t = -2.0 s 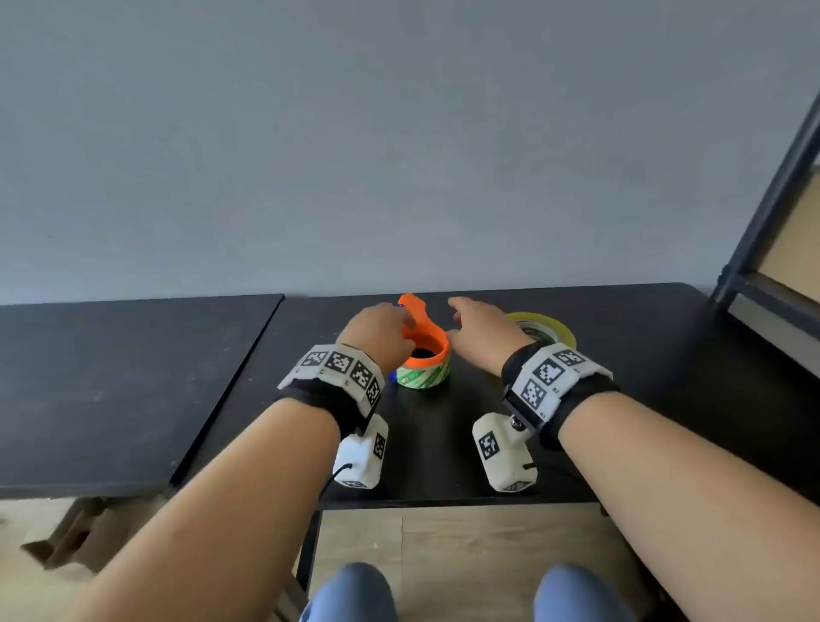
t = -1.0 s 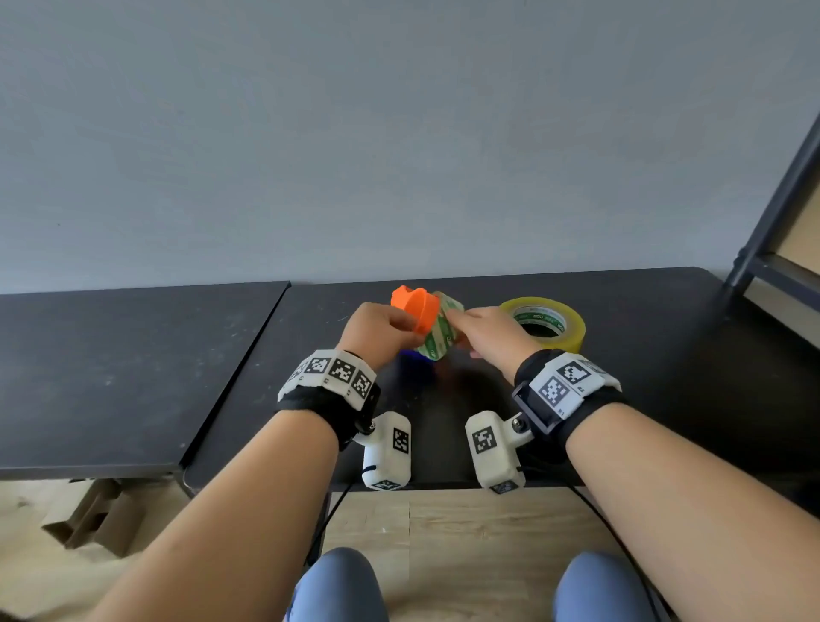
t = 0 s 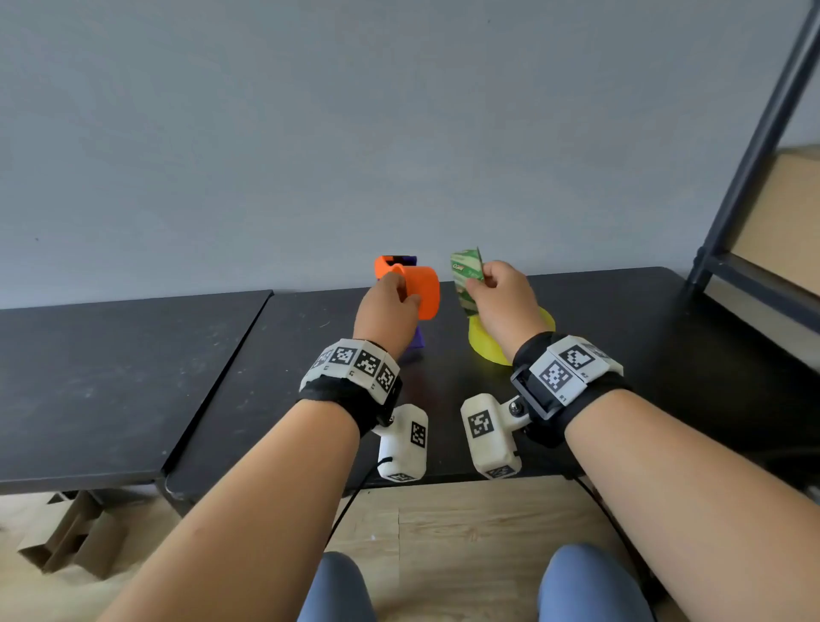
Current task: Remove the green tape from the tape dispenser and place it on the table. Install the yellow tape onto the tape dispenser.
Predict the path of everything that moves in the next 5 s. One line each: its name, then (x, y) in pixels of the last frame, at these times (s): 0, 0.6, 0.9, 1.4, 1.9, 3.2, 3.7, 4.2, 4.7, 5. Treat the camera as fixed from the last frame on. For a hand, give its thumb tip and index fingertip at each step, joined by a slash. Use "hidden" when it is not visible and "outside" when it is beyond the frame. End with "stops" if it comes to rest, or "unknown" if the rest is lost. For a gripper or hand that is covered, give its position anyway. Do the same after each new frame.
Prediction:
orange and blue tape dispenser: (414, 290) (481, 278) (481, 280) (445, 289) (407, 325) (433, 323) (424, 329) (389, 359) (387, 366) (392, 334)
green tape roll: (466, 280) (596, 321) (587, 343) (603, 346) stops
yellow tape roll: (500, 340) (500, 340) (500, 340) (500, 340) (500, 340) (509, 330) (506, 302) (390, 310) (385, 324) (383, 345)
left hand: (410, 295)/(408, 296) (474, 299)/(483, 302) (471, 301)/(474, 302) (433, 300)/(430, 312) (381, 320)/(384, 336) (409, 329)/(418, 310) (399, 326)/(406, 305) (330, 314)/(328, 315) (342, 320)/(351, 315) (345, 334)/(355, 333)
right hand: (470, 280)/(466, 283) (609, 339)/(588, 333) (611, 347)/(591, 337) (513, 311)/(502, 297) (447, 345)/(447, 341) (510, 349)/(505, 335) (510, 320)/(496, 322) (397, 330)/(382, 325) (390, 340)/(376, 333) (383, 360)/(372, 341)

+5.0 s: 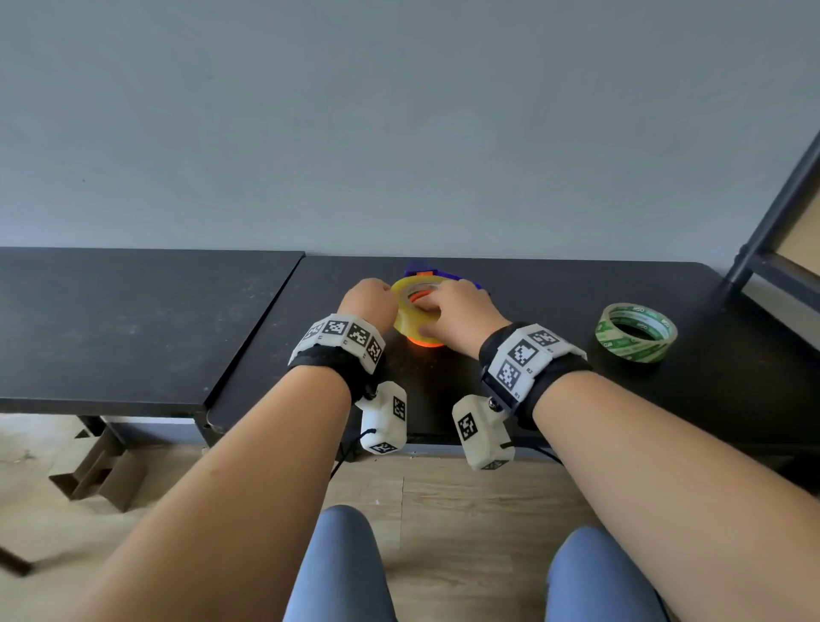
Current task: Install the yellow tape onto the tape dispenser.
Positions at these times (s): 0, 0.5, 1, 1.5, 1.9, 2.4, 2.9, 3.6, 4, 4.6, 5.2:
orange and blue tape dispenser: (427, 300) (434, 298) (458, 270) (452, 309) (451, 290) (453, 292) (455, 301) stops
yellow tape roll: (422, 308) (427, 317) (445, 281) (472, 287) (475, 279) (478, 284) stops
left hand: (381, 296)/(390, 297) (395, 309)/(399, 316) (414, 260)/(421, 274) (457, 262)/(459, 259) (461, 278)/(453, 258) (464, 264)/(452, 254) (459, 251)/(465, 236) (467, 257)/(460, 236) (468, 251)/(462, 234) (471, 263)/(457, 246) (474, 278)/(460, 256)
right hand: (419, 323)/(408, 304) (427, 343)/(420, 308) (438, 286)/(439, 276) (468, 265)/(462, 280) (478, 261)/(471, 278) (483, 261)/(475, 272) (480, 275)/(472, 283) (484, 278)/(475, 283) stops

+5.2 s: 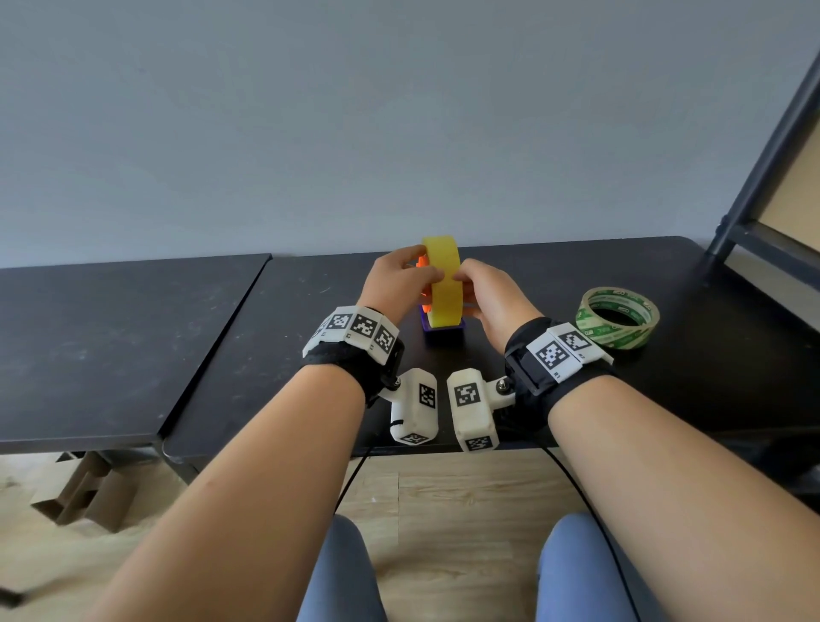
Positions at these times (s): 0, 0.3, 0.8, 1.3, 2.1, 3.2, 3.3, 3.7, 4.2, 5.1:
left hand: (441, 274)/(427, 250) (444, 268)/(426, 247) (440, 249)/(447, 272) (446, 268)/(440, 262) (440, 244)/(434, 226) (441, 250)/(428, 227) (439, 249)/(432, 229) (439, 257)/(420, 225) (442, 259)/(423, 231) (438, 271)/(425, 247)

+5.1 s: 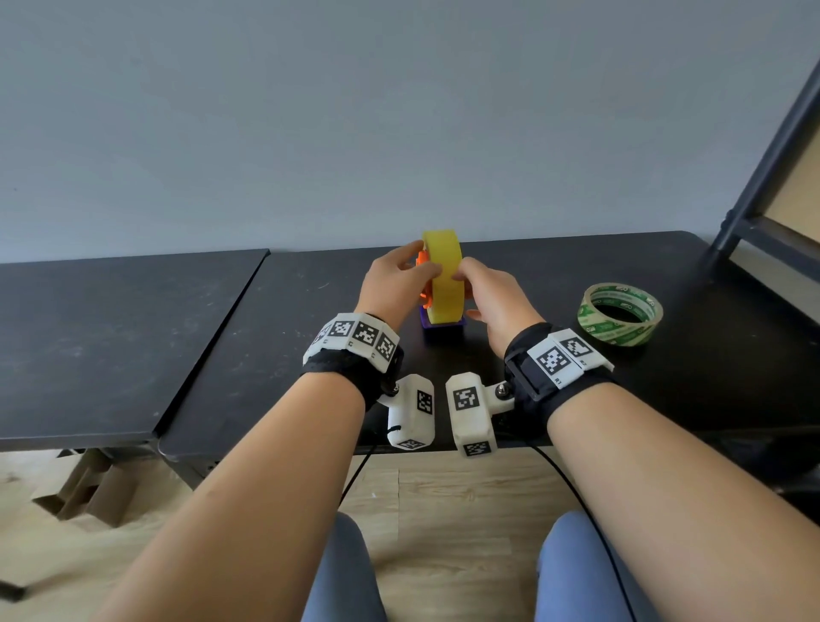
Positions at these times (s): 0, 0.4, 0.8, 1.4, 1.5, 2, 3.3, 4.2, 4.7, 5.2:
orange and blue tape dispenser: (427, 294) (426, 294) (428, 296) (426, 293) (427, 292) (429, 292) (428, 290) (425, 284) (428, 276) (430, 258)
left hand: (438, 267)/(424, 242) (436, 253)/(419, 241) (432, 238)/(425, 240) (433, 259)/(426, 248) (436, 254)/(427, 248) (437, 240)/(434, 253) (436, 238)/(426, 250) (419, 245)/(432, 259) (452, 311)/(444, 289) (454, 297)/(445, 282)
right hand: (456, 274)/(444, 283) (454, 272)/(447, 278) (454, 279)/(450, 282) (452, 270)/(444, 278) (453, 264)/(445, 274) (455, 272)/(447, 279) (450, 277)/(451, 276) (452, 266)/(460, 245) (458, 260)/(452, 254) (466, 259)/(462, 250)

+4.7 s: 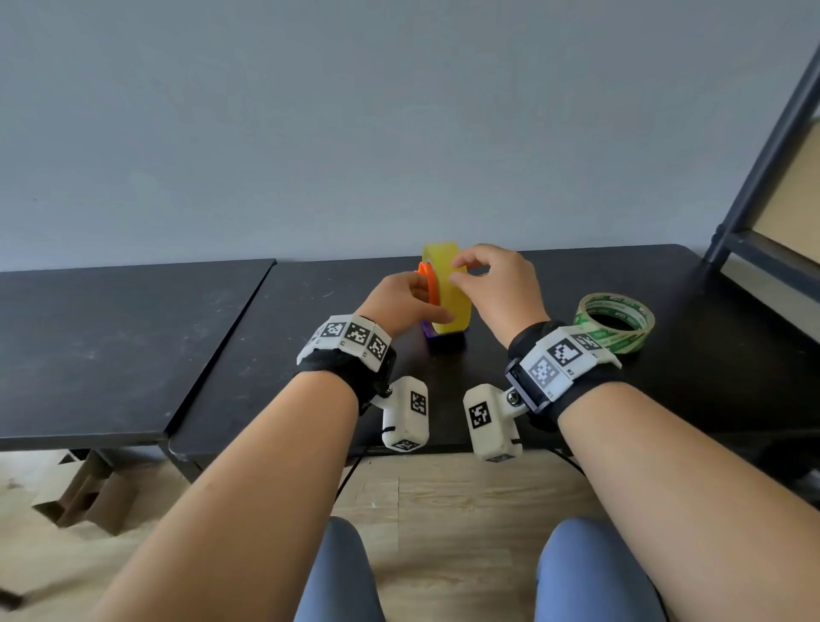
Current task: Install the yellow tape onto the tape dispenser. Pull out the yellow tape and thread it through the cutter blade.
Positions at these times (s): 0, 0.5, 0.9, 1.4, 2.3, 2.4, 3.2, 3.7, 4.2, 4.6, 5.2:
orange and blue tape dispenser: (429, 285) (432, 267) (420, 265) (422, 272) (422, 268) (423, 268) (460, 307) (463, 309) (464, 301) (468, 296) (457, 270)
yellow tape roll: (447, 287) (449, 282) (447, 282) (445, 293) (442, 286) (442, 286) (443, 297) (445, 305) (445, 296) (447, 296) (440, 310)
left hand: (451, 318)/(444, 297) (453, 305)/(446, 290) (443, 306)/(434, 305) (449, 317)/(431, 308) (439, 308)/(430, 303) (440, 309)/(437, 294) (428, 314)/(440, 293) (437, 289)/(446, 283) (438, 298)/(447, 277) (434, 294)/(447, 280) (433, 278)/(440, 290)
right hand: (457, 270)/(452, 264) (466, 268)/(461, 260) (476, 279)/(470, 277) (479, 288)/(480, 298) (461, 278)/(463, 270) (469, 274)/(465, 274) (475, 248)/(469, 249) (477, 247)/(471, 252) (501, 281)/(511, 255) (493, 295)/(480, 272) (484, 273)/(471, 245)

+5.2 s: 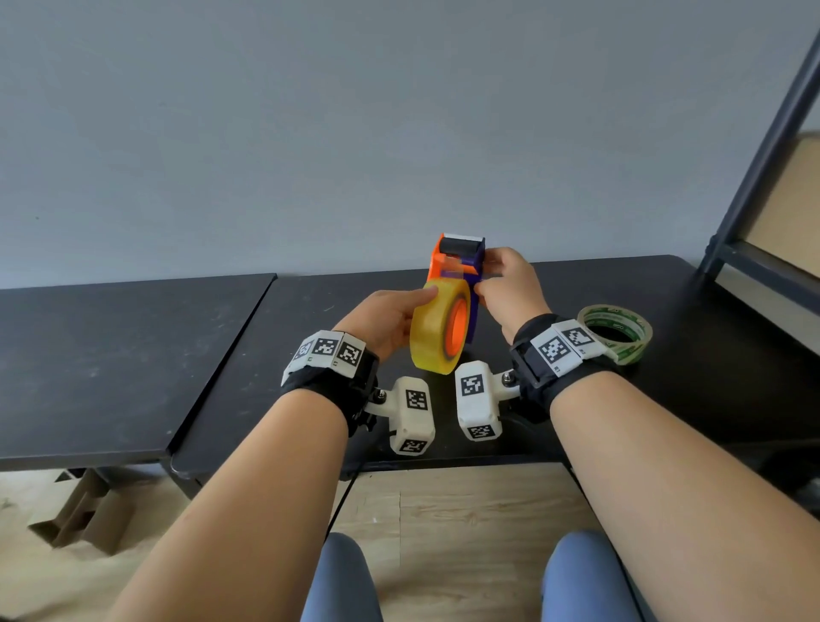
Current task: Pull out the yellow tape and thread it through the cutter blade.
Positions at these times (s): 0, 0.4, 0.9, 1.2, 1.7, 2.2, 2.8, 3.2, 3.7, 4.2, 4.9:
orange and blue tape dispenser: (457, 285) (453, 272) (451, 264) (454, 267) (457, 270) (464, 274) (466, 276) (471, 276) (469, 280) (465, 281) (456, 280)
yellow tape roll: (441, 324) (435, 317) (437, 317) (438, 321) (439, 320) (444, 319) (449, 310) (453, 307) (448, 306) (441, 304) (435, 316)
left hand: (434, 293)/(440, 304) (440, 284)/(445, 300) (455, 281)/(452, 305) (460, 281)/(452, 304) (457, 283)/(448, 301) (443, 276)/(439, 290) (456, 311)/(435, 302) (463, 311)/(448, 281) (451, 305)/(435, 280) (447, 306)/(427, 282) (448, 310)/(423, 288)
right hand: (484, 287)/(470, 260) (480, 261)/(471, 226) (466, 260)/(465, 269) (478, 255)/(474, 263) (480, 249)/(481, 256) (492, 246)/(487, 256) (496, 246)/(491, 255) (512, 236)/(507, 242) (521, 236)/(514, 241) (520, 237)/(513, 240) (491, 250)/(486, 254)

